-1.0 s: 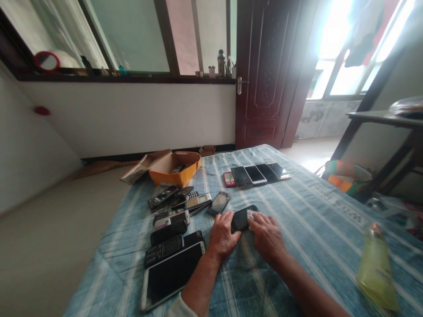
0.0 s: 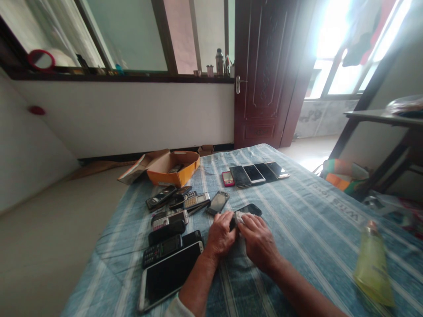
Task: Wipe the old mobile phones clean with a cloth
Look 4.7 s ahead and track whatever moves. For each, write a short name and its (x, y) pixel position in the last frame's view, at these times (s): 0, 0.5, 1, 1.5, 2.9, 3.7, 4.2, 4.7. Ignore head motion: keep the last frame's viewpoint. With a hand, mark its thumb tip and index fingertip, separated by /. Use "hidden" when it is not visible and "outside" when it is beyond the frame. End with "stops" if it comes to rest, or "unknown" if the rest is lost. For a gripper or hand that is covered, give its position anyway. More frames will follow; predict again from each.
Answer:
black smartphone: (245, 216) (242, 210) (238, 213) (234, 215) (238, 209) (236, 207) (240, 210) (238, 215)
small white cloth: (239, 217) (236, 212) (244, 203) (238, 208) (240, 206) (241, 202) (234, 211) (244, 207)
left hand: (236, 226)/(238, 217) (236, 217)/(236, 218) (233, 216)/(234, 212) (232, 215)/(234, 213) (231, 215)/(231, 208) (231, 220)/(231, 203) (235, 225)/(235, 217) (238, 229)/(235, 222)
right hand: (243, 230)/(235, 225) (243, 226)/(233, 217) (250, 207)/(242, 202) (242, 217)/(234, 210) (244, 213)/(235, 208) (245, 211)/(236, 204) (236, 220)/(229, 217) (247, 215)/(242, 218)

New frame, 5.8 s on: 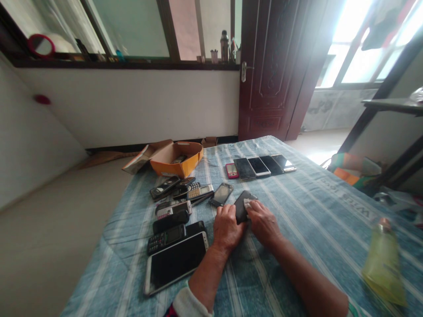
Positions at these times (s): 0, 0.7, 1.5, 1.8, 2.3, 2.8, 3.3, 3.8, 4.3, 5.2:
small white cloth: (248, 204) (244, 205) (244, 205) (244, 205) (243, 205) (243, 204) (244, 208) (245, 205) (245, 203) (239, 205)
right hand: (251, 212)/(245, 215) (247, 217)/(238, 211) (248, 219)/(238, 209) (246, 218)/(238, 212) (247, 225)/(238, 212) (249, 215)/(237, 210) (250, 213)/(241, 211) (249, 206)/(243, 209) (250, 206)/(241, 205) (244, 207)/(238, 211)

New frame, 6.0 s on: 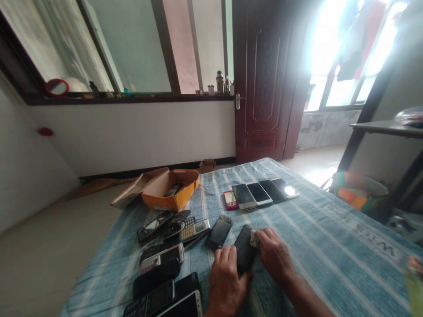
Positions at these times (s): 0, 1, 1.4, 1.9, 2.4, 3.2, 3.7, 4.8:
small white cloth: (254, 238) (252, 238) (245, 246) (254, 245) (253, 248) (243, 244) (242, 235) (243, 245)
left hand: (242, 273)/(239, 251) (243, 270)/(239, 249) (248, 267)/(243, 257) (254, 277)/(245, 263) (256, 275)/(247, 263) (251, 269)/(246, 258) (246, 272)/(245, 255) (247, 271)/(244, 261)
right hand: (262, 239)/(254, 241) (258, 243)/(251, 245) (252, 250)/(246, 254) (260, 248)/(253, 246) (259, 249)/(253, 249) (249, 243)/(244, 247) (246, 231)/(243, 236) (248, 255)/(244, 256)

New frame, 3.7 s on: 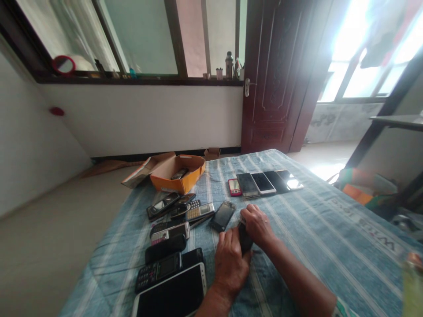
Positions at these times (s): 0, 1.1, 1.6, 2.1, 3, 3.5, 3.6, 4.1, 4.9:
small white cloth: (243, 219) (244, 228) hidden hidden (243, 226) (249, 206) (248, 208) (243, 215) (243, 231)
right hand: (248, 216)/(244, 220) (248, 237)/(244, 237) (248, 236)/(245, 243) (252, 230)/(248, 236) (248, 226)/(243, 231) (254, 208)/(248, 213) (253, 210)/(247, 215) (247, 218)/(242, 224) (249, 233)/(245, 241)

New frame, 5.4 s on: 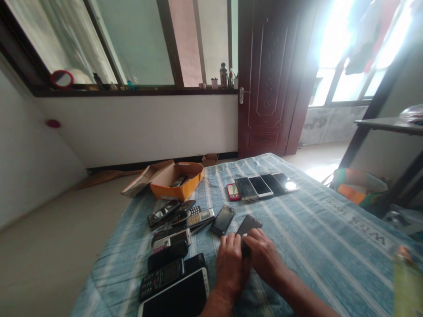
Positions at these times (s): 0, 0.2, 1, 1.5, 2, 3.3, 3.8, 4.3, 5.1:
black smartphone: (247, 234) (247, 234) (247, 234) (247, 234) (247, 236) (252, 243) (247, 234) stops
small white cloth: (244, 237) (247, 236) (243, 240) (247, 239) (252, 231) (254, 224) (243, 233) (246, 232) (254, 224)
left hand: (246, 250)/(244, 245) (247, 250)/(244, 245) (245, 248)/(245, 247) (247, 249)/(245, 245) (247, 252)/(245, 245) (253, 259)/(251, 248) (250, 248)/(246, 245) (247, 246)/(240, 235) (246, 253)/(243, 235)
right hand: (250, 242)/(245, 249) (252, 237)/(247, 244) (247, 245)/(243, 251) (253, 240)/(248, 246) (257, 232)/(251, 236) (259, 227)/(253, 232) (245, 239)/(243, 245) (248, 237)/(245, 243) (260, 226)/(253, 229)

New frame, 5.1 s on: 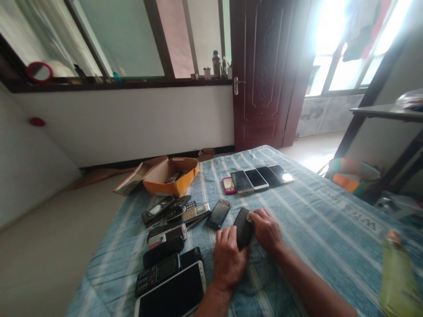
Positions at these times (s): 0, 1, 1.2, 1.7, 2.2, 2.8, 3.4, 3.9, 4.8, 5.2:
black smartphone: (243, 228) (251, 234) (245, 232) (242, 228) (250, 231) (255, 239) (255, 239) (250, 235) (256, 233) (254, 233)
small white cloth: (249, 217) (256, 214) (247, 218) (249, 218) (252, 218) hidden hidden (249, 231) (265, 240) (258, 239)
left hand: (241, 245)/(238, 228) (247, 252)/(249, 241) (247, 245)/(244, 237) (247, 245)/(237, 227) (256, 260)/(256, 237) (248, 254)/(247, 217) (255, 252)/(247, 216) (258, 245)/(245, 220) (262, 247)/(249, 227) (262, 245)/(248, 228)
right hand: (255, 219)/(248, 221) (261, 215)/(254, 218) (249, 223)/(244, 226) (253, 221)/(246, 223) (257, 218)/(250, 216) (256, 225)/(245, 224) (260, 231)/(255, 239) (255, 240)/(255, 245) (271, 241)/(268, 249) (265, 245)/(263, 253)

